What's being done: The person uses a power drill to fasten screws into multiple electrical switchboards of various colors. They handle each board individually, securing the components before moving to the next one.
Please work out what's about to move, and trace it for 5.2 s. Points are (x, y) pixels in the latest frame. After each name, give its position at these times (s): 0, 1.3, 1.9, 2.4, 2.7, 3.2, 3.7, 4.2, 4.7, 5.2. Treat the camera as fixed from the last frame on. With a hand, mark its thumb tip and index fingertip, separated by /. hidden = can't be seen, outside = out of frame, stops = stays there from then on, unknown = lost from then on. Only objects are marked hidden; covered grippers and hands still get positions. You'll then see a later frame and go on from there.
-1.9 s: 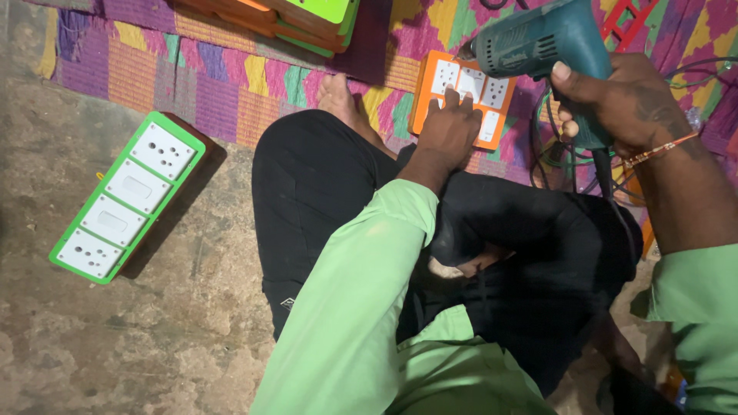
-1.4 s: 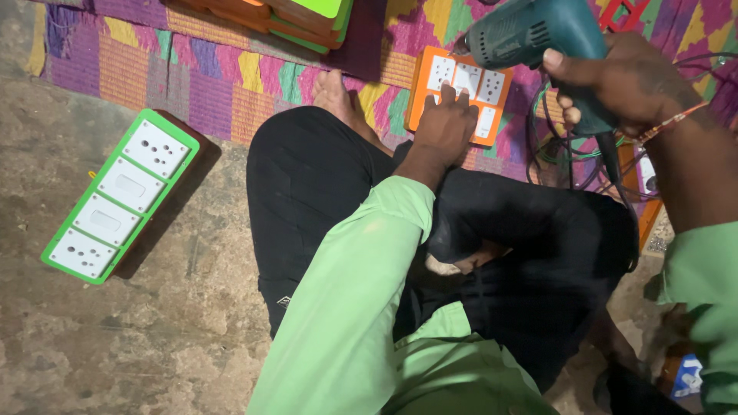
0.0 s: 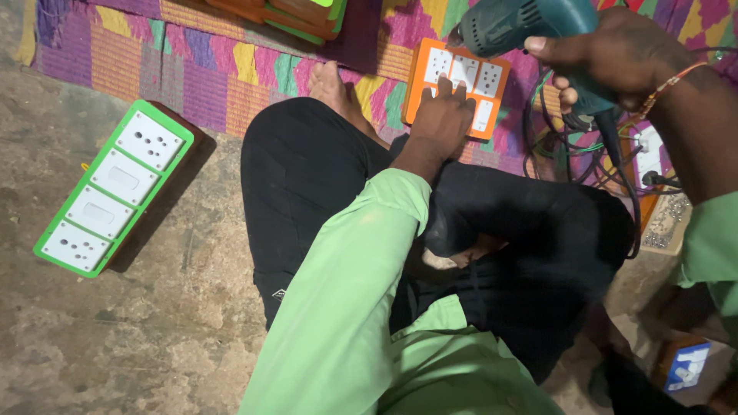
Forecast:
teal power drill: (548, 23) (617, 51) (601, 49) (600, 47) (598, 46) (588, 47) (588, 35) (587, 44) (585, 141) (527, 152)
left hand: (457, 126)/(464, 108) (464, 114)/(471, 99) (462, 113)/(469, 98) (462, 115)/(469, 100) (462, 116)/(469, 98) (461, 119)/(467, 100) (460, 121)/(465, 105) (461, 124)/(469, 103) (412, 62)/(407, 48) (409, 97)/(403, 94)
right hand: (536, 47)/(570, 76) (616, 77)/(616, 97) (591, 74)/(598, 92) (594, 73)/(599, 90) (593, 72)/(598, 90) (584, 78)/(592, 96) (576, 68)/(607, 99) (575, 77)/(596, 108) (589, 177)/(582, 177) (530, 192)/(532, 207)

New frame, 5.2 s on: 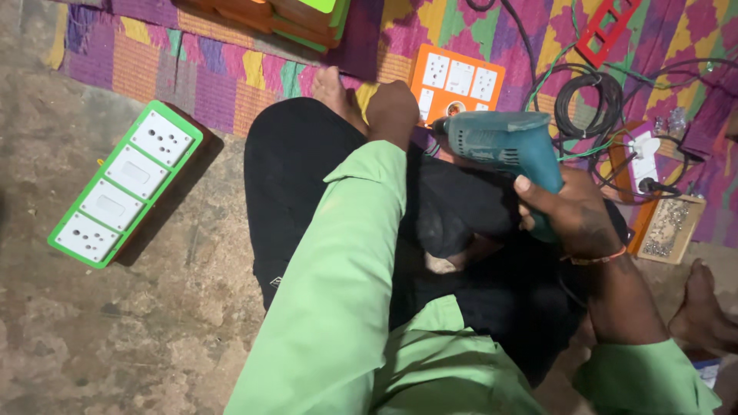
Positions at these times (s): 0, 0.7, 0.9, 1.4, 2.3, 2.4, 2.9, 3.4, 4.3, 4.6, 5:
teal power drill: (517, 143) (510, 144) (512, 141) (512, 141) (515, 137) (513, 140) (508, 139) (509, 138) (503, 133) (491, 126) (484, 124)
right hand: (520, 181)/(524, 197) (512, 179)/(517, 194) (514, 175)/(519, 192) (514, 175)/(517, 190) (517, 174)/(522, 188) (515, 178)/(520, 188) (508, 176)/(512, 185) (511, 175)/(514, 186) (500, 168)/(511, 180) (484, 162)/(512, 180) (477, 158)/(502, 174)

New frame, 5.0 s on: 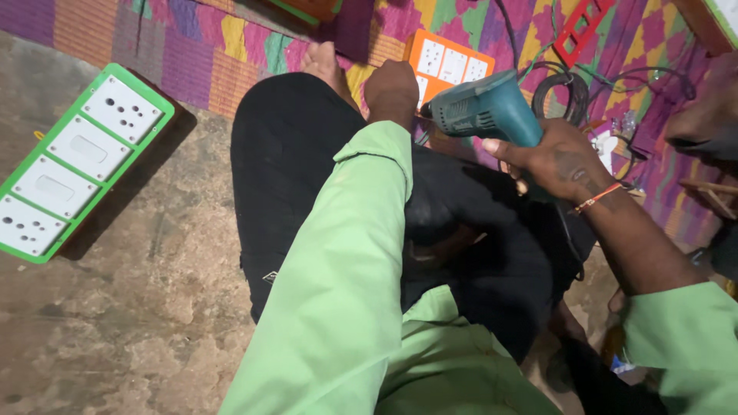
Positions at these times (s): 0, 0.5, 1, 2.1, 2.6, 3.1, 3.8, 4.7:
teal power drill: (494, 111) (494, 110) (492, 109) (566, 243) (559, 258) (585, 254) (600, 249) (549, 248)
orange switchboard: (447, 77) (447, 77) (447, 77) (445, 83) (469, 86) (489, 29) (503, 34) (674, 103)
left hand: (404, 77)/(403, 79) (403, 78)/(402, 78) (404, 78)/(403, 78) (401, 80)/(399, 66) (436, 129)/(453, 70) (452, 66)/(460, 27) (462, 72)/(516, 11) (586, 153)/(673, 93)
right hand: (486, 146)/(507, 162) (487, 145)/(508, 161) (481, 145)/(510, 165) (564, 293)/(549, 282) (583, 303)/(546, 283) (604, 298)/(569, 296) (624, 290)/(586, 281) (572, 285)/(532, 277)

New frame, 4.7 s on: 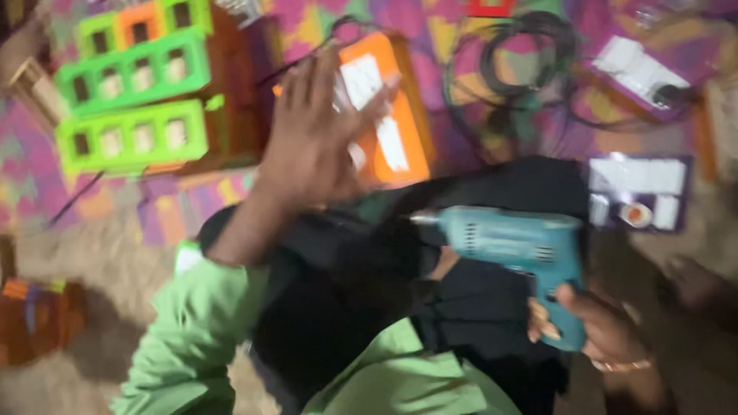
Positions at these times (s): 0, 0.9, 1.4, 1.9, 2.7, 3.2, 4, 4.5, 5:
teal power drill: (528, 246) (551, 220) (488, 247) (488, 254) (559, 297) (567, 287) (503, 248) stops
orange switchboard: (352, 115) (143, 308) (136, 273) hidden hidden hidden (143, 291) stops
dark purple switchboard: (639, 191) (639, 191) (639, 191) (639, 191) (652, 188) (655, 220) (414, 76) (348, 145) (354, 147)
left hand: (390, 169)/(392, 83) (184, 311)/(126, 275) (152, 292)/(123, 259) (160, 229)/(136, 204) (638, 214)/(649, 209) (650, 249)/(667, 240) (450, 70)/(421, 47) (347, 114)/(336, 129) (356, 120)/(330, 124)
right hand: (566, 288)/(529, 287) (578, 249)/(535, 253) (523, 287)/(494, 275) (514, 294)/(497, 298) (543, 297)/(529, 282) (555, 287)/(526, 281) (536, 291)/(509, 285) (535, 283)/(510, 278) (542, 285)/(503, 275)

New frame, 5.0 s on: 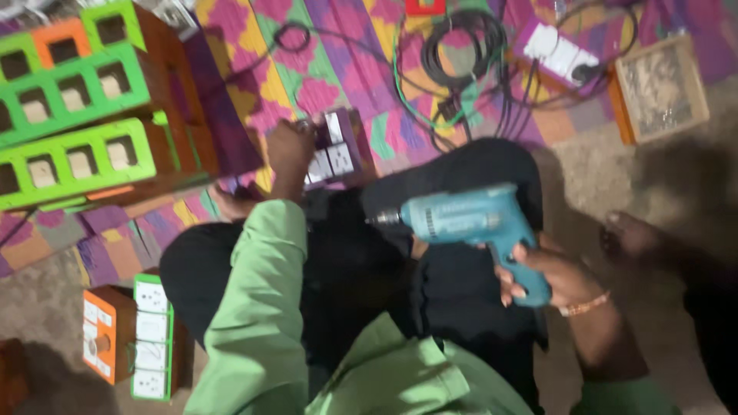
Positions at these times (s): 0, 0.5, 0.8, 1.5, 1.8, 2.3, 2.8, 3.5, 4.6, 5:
teal power drill: (475, 219) (474, 227) (474, 229) (472, 230) (473, 229) (475, 229) (471, 220) (381, 184) (374, 179) (375, 180)
dark purple switchboard: (319, 150) (312, 159) (312, 159) (312, 159) (312, 159) (312, 159) (302, 158) (325, 151) stops
left hand: (318, 122)/(292, 130) (422, 288)/(417, 269) (451, 296)/(477, 265) (452, 297)/(474, 265) (453, 294)/(471, 262) (454, 295)/(474, 260) (286, 153)/(264, 139) (313, 179)/(275, 147) (306, 167)/(276, 146) (306, 167)/(276, 144)
right hand: (518, 248)/(482, 247) (519, 256)/(482, 252) (522, 257)/(492, 257) (518, 258)/(492, 260) (519, 258)/(494, 258) (523, 257)/(490, 259) (500, 263)/(476, 252) (393, 217)/(405, 222) (386, 213)/(399, 216) (387, 213)/(401, 217)

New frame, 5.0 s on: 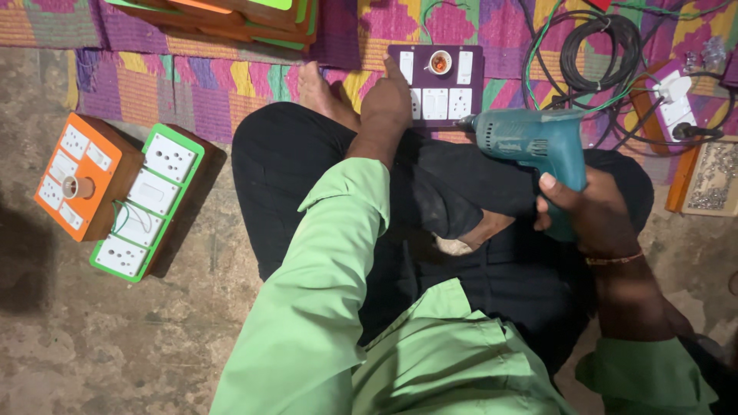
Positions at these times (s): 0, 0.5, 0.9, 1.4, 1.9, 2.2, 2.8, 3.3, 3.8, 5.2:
teal power drill: (542, 139) (534, 128) (515, 120) (525, 114) (537, 112) (576, 123) (592, 60) (555, 20) stops
left hand: (401, 94)/(380, 52) (398, 89)/(379, 52) (403, 85)/(382, 47) (399, 82)/(380, 49) (400, 86)/(380, 49) (398, 90)/(382, 52) (407, 116)/(383, 53) (403, 92)/(385, 50) (402, 90)/(385, 51) (402, 86)/(385, 49)
right hand: (544, 178)/(542, 189) (528, 169)/(540, 182) (513, 158)/(546, 175) (520, 154)/(557, 173) (540, 144)/(549, 156) (588, 158)/(575, 160) (593, 96)/(588, 103) (552, 53)/(556, 66) (551, 52)/(546, 60) (550, 53)/(548, 65)

